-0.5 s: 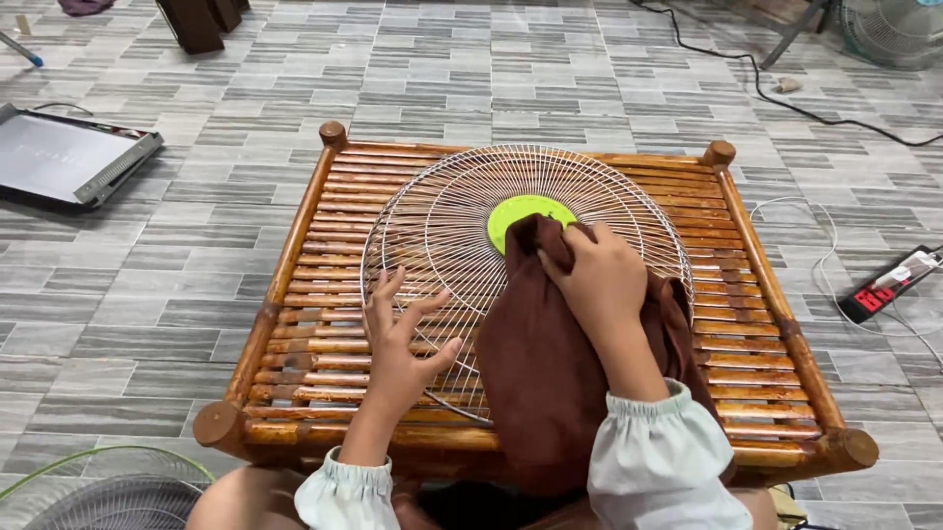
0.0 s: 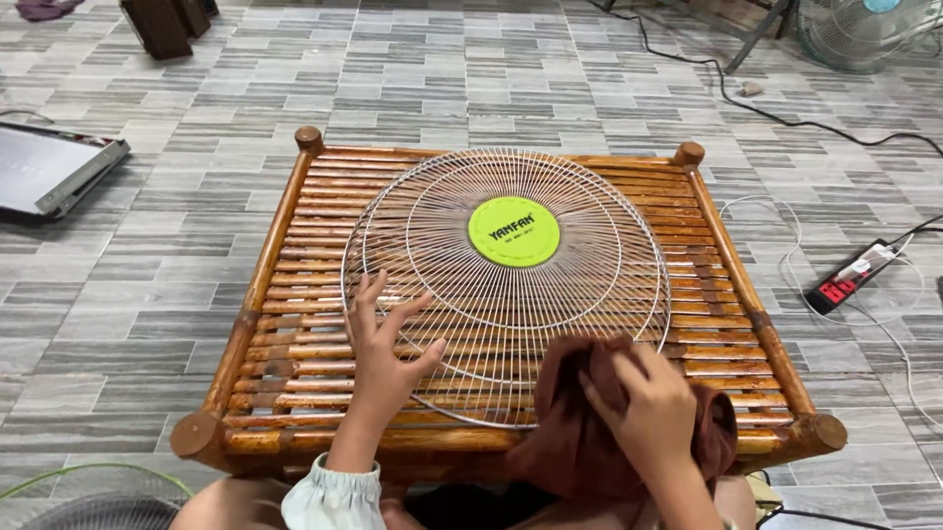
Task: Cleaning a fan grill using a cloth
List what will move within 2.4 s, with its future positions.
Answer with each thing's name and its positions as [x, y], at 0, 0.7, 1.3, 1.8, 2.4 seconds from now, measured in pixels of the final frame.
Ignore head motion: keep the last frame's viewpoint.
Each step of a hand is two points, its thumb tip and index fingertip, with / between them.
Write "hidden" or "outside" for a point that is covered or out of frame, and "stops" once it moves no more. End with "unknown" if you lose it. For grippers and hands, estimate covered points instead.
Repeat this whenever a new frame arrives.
dark brown cloth: [611, 420] [579, 392] [544, 334] [601, 416] [583, 392]
right hand: [579, 383]/[605, 361] [557, 321]/[582, 299] [522, 252]/[547, 231] [576, 370]/[604, 347] [558, 324]/[582, 301]

